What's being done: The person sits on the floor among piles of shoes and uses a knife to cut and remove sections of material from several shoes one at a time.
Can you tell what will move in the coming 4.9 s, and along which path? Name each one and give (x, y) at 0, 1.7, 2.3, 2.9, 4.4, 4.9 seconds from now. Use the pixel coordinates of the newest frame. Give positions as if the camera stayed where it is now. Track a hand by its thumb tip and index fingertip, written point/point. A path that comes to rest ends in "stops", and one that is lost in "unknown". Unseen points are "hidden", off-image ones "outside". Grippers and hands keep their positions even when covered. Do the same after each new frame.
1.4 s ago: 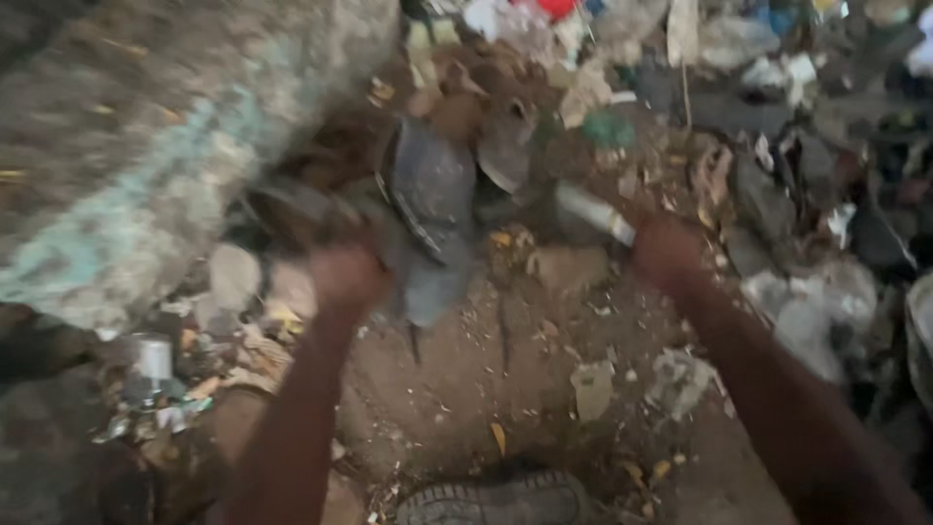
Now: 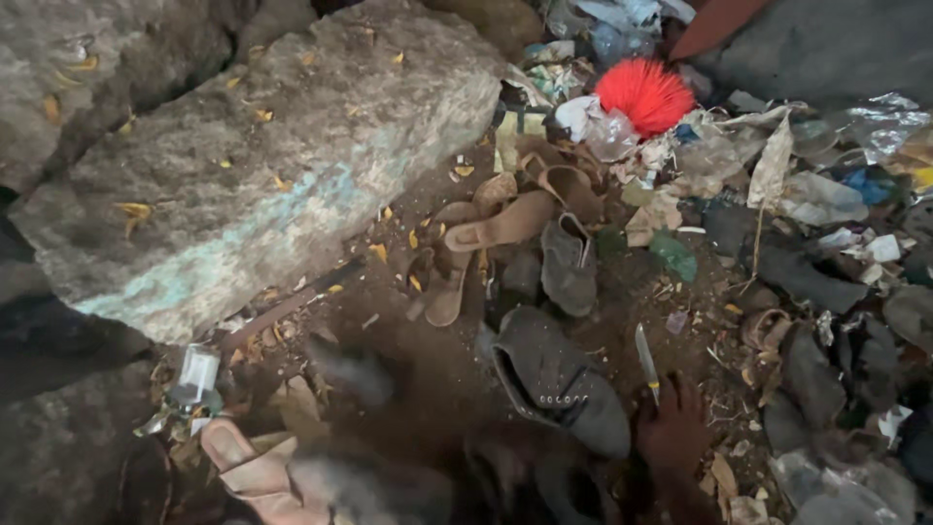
knife with yellow-marked handle: (649, 367) (637, 387) (716, 337) (800, 283) hidden (651, 285)
gray ankle shoe with pale trim: (569, 264) (628, 325) outside stops
small tan child's sandal: (764, 321) (764, 321) (764, 321) (764, 321) (790, 385) (598, 330)
left hand: (496, 491)/(478, 467) (650, 285)/(645, 262) (553, 387)/(546, 355) (613, 492)/(569, 444) (645, 483)/(606, 432) (651, 491)/(612, 423)
right hand: (648, 394)/(667, 375) (626, 403)/(645, 381) (626, 407)/(646, 376) (800, 313)/(827, 291) (773, 336)/(800, 336) (612, 321)/(635, 317)

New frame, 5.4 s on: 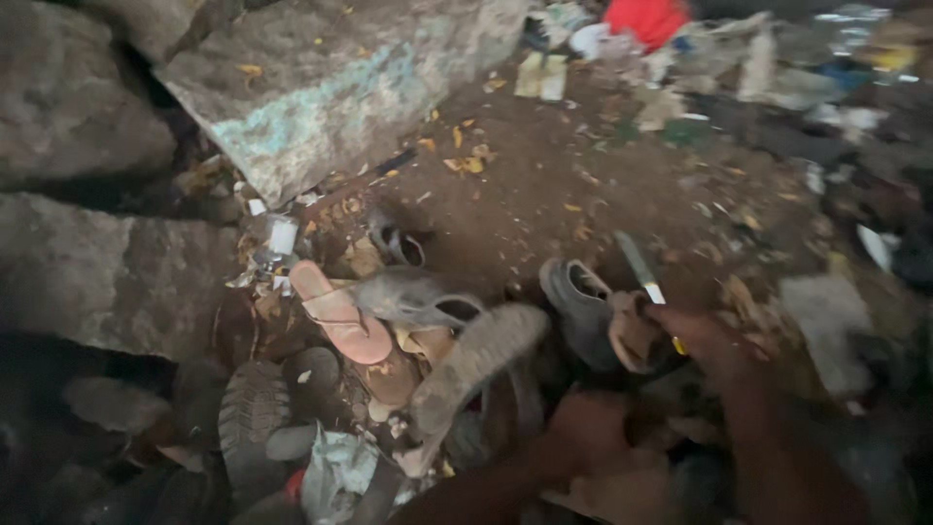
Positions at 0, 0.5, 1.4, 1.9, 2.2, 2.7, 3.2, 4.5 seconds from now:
knife with yellow-marked handle: (647, 280) (705, 450) outside outside outside (696, 520) (654, 475) outside
flat tan sandal: hidden outside outside outside (600, 512) outside outside hidden
small tan child's sandal: (636, 330) (595, 426) stops
left hand: (651, 460)/(618, 421) (598, 440)/(586, 418) outside outside/(609, 494) (568, 518)/(565, 500) outside outside (455, 372)/(455, 377)
right hand: (636, 296)/(642, 290) (680, 491)/(689, 469) outside outside outside outside (648, 518)/(672, 521) outside

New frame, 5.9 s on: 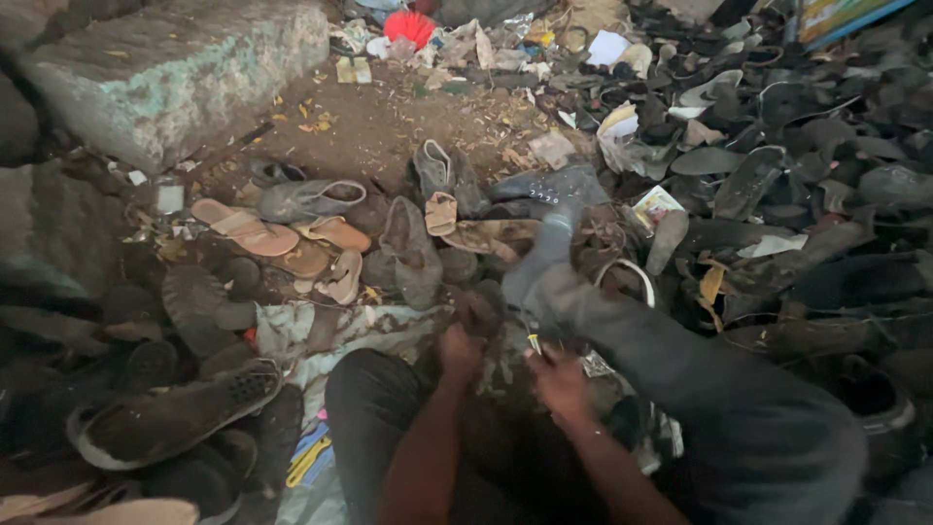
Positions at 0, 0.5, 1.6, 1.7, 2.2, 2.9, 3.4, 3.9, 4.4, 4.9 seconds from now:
knife with yellow-marked handle: (532, 340) (526, 350) (502, 358) (502, 373) (492, 375) (477, 386) (477, 385) (499, 391) (511, 354) (494, 330)
dark brown shoe with dusty sole: (477, 314) (471, 311) (471, 339) (470, 342) (476, 341) (477, 338) (477, 334) (482, 348) (474, 346) (475, 341)
left hand: (492, 326)/(468, 309) (489, 326)/(462, 315) (484, 338)/(476, 327) (485, 336)/(479, 321) (491, 306)/(478, 319) (492, 301)/(487, 308) (486, 284)/(486, 306) (502, 320)/(483, 315) (468, 316)/(461, 311) (472, 320)/(463, 323)
right hand: (527, 351)/(528, 356) (523, 360)/(514, 353) (507, 373)/(497, 369) (508, 377)/(503, 369) (505, 390)/(499, 373) (495, 404)/(492, 402) (488, 402)/(487, 397) (516, 404)/(512, 396) (526, 380)/(527, 377) (497, 353)/(499, 336)

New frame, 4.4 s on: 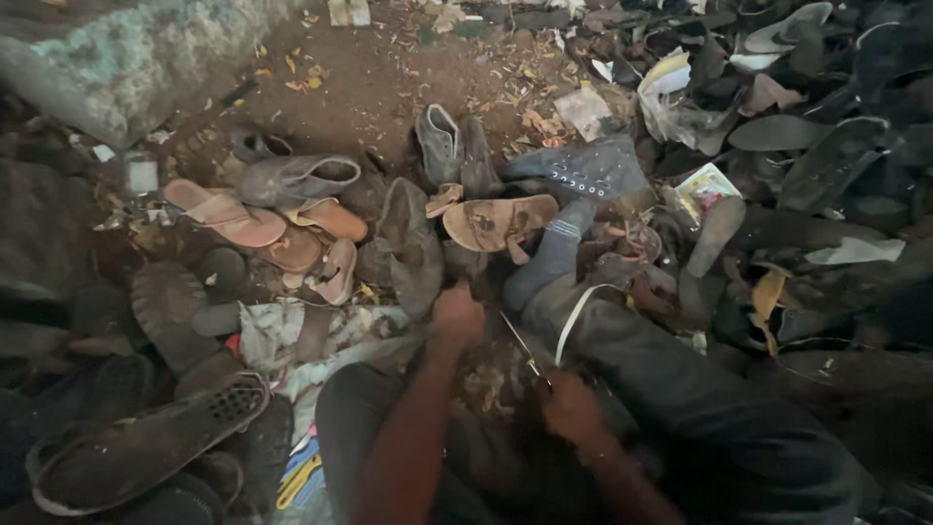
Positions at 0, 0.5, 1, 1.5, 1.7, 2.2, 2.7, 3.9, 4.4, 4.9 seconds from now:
knife with yellow-marked handle: (525, 350) (506, 324) (508, 338) (500, 319) (493, 313) (490, 317) hidden (546, 375) (497, 404) (540, 378)
brown strapped sandal: (500, 222) (500, 222) (500, 222) (500, 222) (500, 222) (500, 222) (500, 222) (500, 222) (500, 222) (499, 276)
dark brown shoe with dusty sole: (484, 343) (486, 336) (486, 344) (473, 331) (470, 334) (471, 338) (440, 338) (387, 320) hidden hidden
left hand: (478, 305)/(471, 298) (482, 308)/(473, 310) (480, 307)/(472, 311) (462, 295)/(452, 300) (464, 293)/(454, 297) (473, 289)/(463, 293) (421, 260)/(410, 275) (361, 379)/(339, 347) (425, 278)/(412, 269) (475, 303)/(472, 289)
right hand: (540, 381)/(541, 375) (509, 352)/(512, 331) (501, 360)/(501, 331) (505, 349)/(503, 321) (494, 328)/(496, 310) (485, 327)/(487, 321) (469, 357)/(473, 349) (547, 392)/(547, 380) (500, 418)/(500, 386) (541, 398)/(544, 381)

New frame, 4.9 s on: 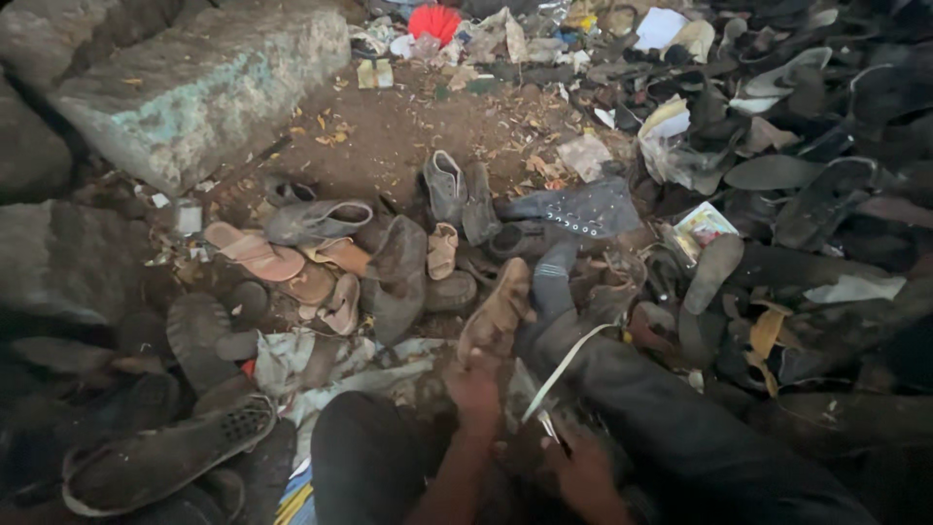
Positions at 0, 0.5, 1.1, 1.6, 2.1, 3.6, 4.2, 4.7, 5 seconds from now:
knife with yellow-marked handle: (545, 419) (541, 383) (545, 385) (545, 387) (533, 400) (506, 387) hidden hidden hidden
brown strapped sandal: (496, 314) (454, 353) (472, 352) (474, 346) (483, 361) (482, 372) (478, 376) (472, 384) (469, 384)
left hand: (477, 340)/(477, 326) (442, 387)/(414, 372) (489, 368)/(482, 325) (509, 364)/(486, 328) (502, 348)/(480, 337) (497, 355)/(482, 343) (467, 332)/(453, 331) (467, 339)/(469, 329) (460, 330)/(466, 321)
right hand: (545, 440)/(550, 422) (551, 431)/(554, 402) (551, 428)/(551, 403) (553, 425)/(549, 406) (539, 428)/(537, 412) (505, 396)/(501, 377) (498, 420)/(496, 394) (490, 373)/(487, 362) (488, 399)/(489, 402)

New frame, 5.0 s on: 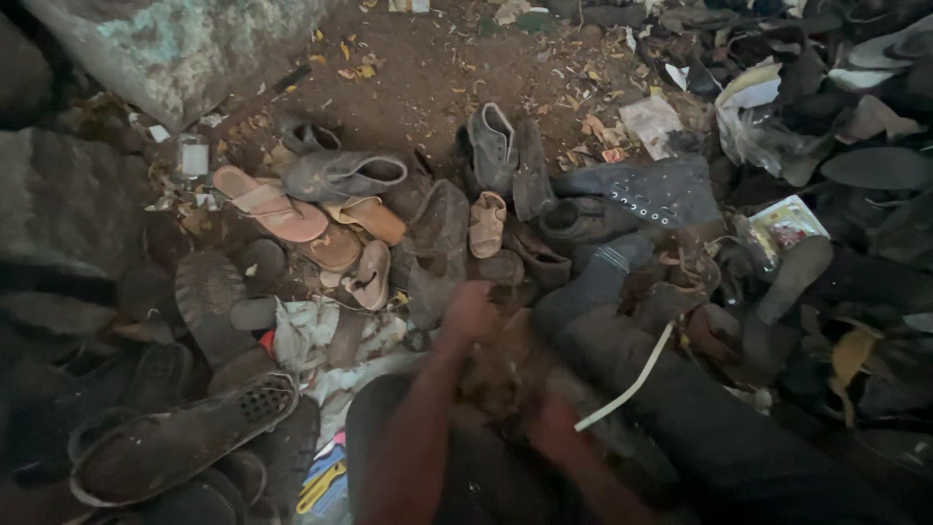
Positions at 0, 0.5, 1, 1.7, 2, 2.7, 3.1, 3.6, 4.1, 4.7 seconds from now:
knife with yellow-marked handle: hidden (526, 378) (567, 392) (570, 361) (559, 371) (540, 373) (539, 388) (540, 396) (537, 370) hidden
brown strapped sandal: (499, 365) (503, 364) (511, 337) (504, 310) (498, 319) (497, 328) (500, 334) (506, 334) (502, 345) (509, 339)
left hand: (493, 307)/(499, 296) (388, 252)/(383, 243) (525, 354)/(531, 313) (530, 366)/(515, 346) (527, 362)/(517, 343) (517, 356)/(514, 344) (520, 364)/(518, 349) (521, 360)/(520, 347) (487, 341)/(477, 334) (482, 358)/(477, 353)
right hand: (518, 382)/(518, 384) (539, 411)/(532, 391) (565, 410)/(570, 388) (573, 386)/(576, 365) (574, 396)/(565, 376) (556, 395)/(547, 380) (549, 406)/(551, 392) (545, 425)/(542, 410) (555, 406)/(555, 390) (517, 392)/(521, 383)

